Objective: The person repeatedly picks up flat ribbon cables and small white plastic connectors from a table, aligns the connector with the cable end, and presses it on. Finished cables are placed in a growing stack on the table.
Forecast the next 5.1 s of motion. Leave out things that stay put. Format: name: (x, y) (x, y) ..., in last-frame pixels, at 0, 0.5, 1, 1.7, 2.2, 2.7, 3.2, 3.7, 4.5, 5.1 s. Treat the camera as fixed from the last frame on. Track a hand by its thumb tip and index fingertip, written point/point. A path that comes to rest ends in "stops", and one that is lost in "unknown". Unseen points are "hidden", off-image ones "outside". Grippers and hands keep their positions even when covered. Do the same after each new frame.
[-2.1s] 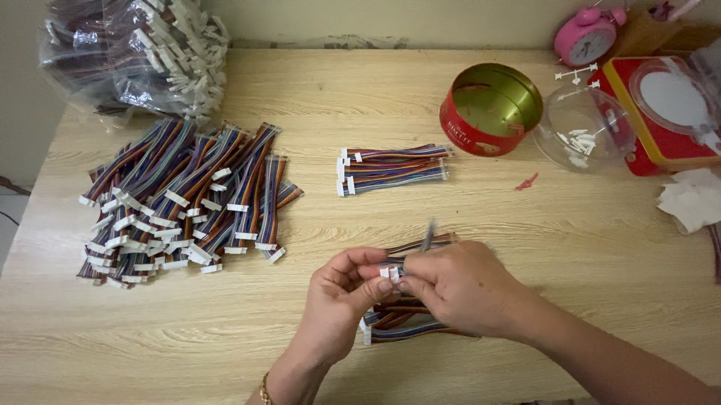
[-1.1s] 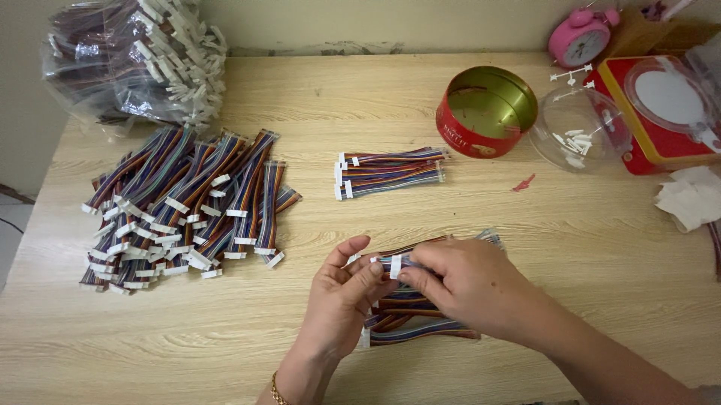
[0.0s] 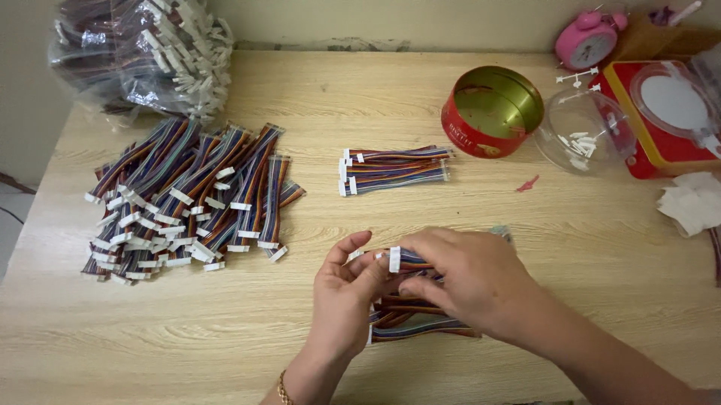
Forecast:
multicolored ribbon cable with white connector: (417, 262) (421, 266) (421, 284) (418, 277) (417, 271) (428, 256) (419, 269) (415, 276) (422, 260) (418, 264)
multicolored ribbon cable with white connector: (439, 254) (438, 263) (448, 256) (432, 260) (438, 259) (435, 249) (437, 253) (441, 254) (456, 260) (443, 269)
left hand: (381, 261)/(368, 236) (388, 264)/(382, 241) (395, 282)/(382, 246) (390, 277)/(370, 245) (393, 270)/(379, 245) (387, 265)/(370, 243) (391, 270)/(372, 246) (388, 272)/(378, 237) (394, 278)/(386, 247) (393, 278)/(398, 260)
right hand: (402, 290)/(402, 256) (402, 291)/(396, 255) (413, 300)/(397, 265) (402, 290)/(388, 261) (403, 286)/(392, 256) (413, 268)/(420, 255) (405, 291)/(399, 257) (410, 294)/(388, 257) (412, 283)/(432, 278) (410, 282)/(426, 279)

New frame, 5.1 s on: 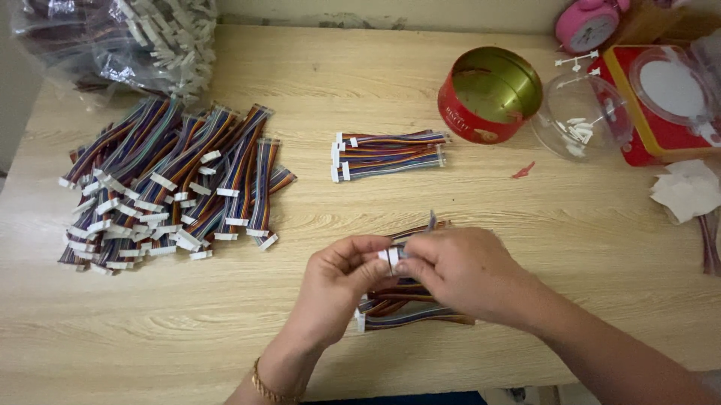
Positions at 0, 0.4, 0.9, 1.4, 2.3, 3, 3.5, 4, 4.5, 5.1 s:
multicolored ribbon cable with white connector: (412, 250) (465, 220) (432, 258) (498, 192) (625, 156) (529, 235) (423, 247) (562, 169) (548, 176) (574, 166)
multicolored ribbon cable with white connector: (437, 254) (404, 234) (389, 235) (398, 213) stops
multicolored ribbon cable with white connector: hidden hidden (458, 233) (488, 243) (537, 227) (473, 245) (384, 248) (408, 270) stops
small red plastic strip: (524, 171) (524, 171) (524, 171) (524, 171) (524, 171) (524, 171) (524, 171) (524, 171) (534, 168) (548, 164)
left hand: (386, 264)/(391, 246) (353, 248)/(359, 235) (360, 232)/(359, 221) (355, 166)/(342, 150) (494, 214)/(497, 209) (486, 249)/(486, 240) (375, 242)/(372, 223) (416, 285)/(397, 216) (360, 204)/(348, 165) (335, 165)/(330, 153)
right hand: (403, 268)/(420, 266) (445, 226)/(449, 227) (407, 250)/(420, 245) (484, 196)/(482, 205) (595, 152)/(598, 152) (523, 237)/(504, 223) (411, 256)/(410, 242) (548, 171)/(554, 167) (512, 169)/(523, 168) (546, 172)/(550, 166)

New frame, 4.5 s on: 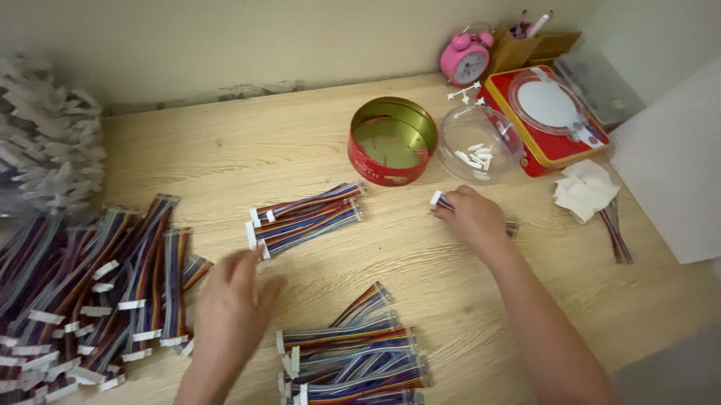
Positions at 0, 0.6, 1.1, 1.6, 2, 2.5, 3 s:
multicolored ribbon cable with white connector: (467, 211) (482, 205) (474, 234) (469, 271) (428, 285) (348, 316) (356, 317)
multicolored ribbon cable with white connector: hidden hidden hidden (310, 212) (297, 238) (334, 265) (345, 274)
small red plastic strip: (449, 205) (460, 206) (455, 230) (445, 249) (397, 274) hidden hidden
left hand: (285, 288)/(265, 249) (253, 250)/(246, 238) (272, 223)/(260, 210) (278, 200)/(271, 199) (244, 248)/(238, 238) (273, 293)/(277, 274) (287, 299)/(293, 277)
right hand: (434, 211)/(445, 207) (459, 215)/(463, 207) (452, 235)/(451, 229) (446, 269)/(444, 239) (395, 295)/(394, 262) (324, 327)/(319, 296) (331, 331)/(325, 294)

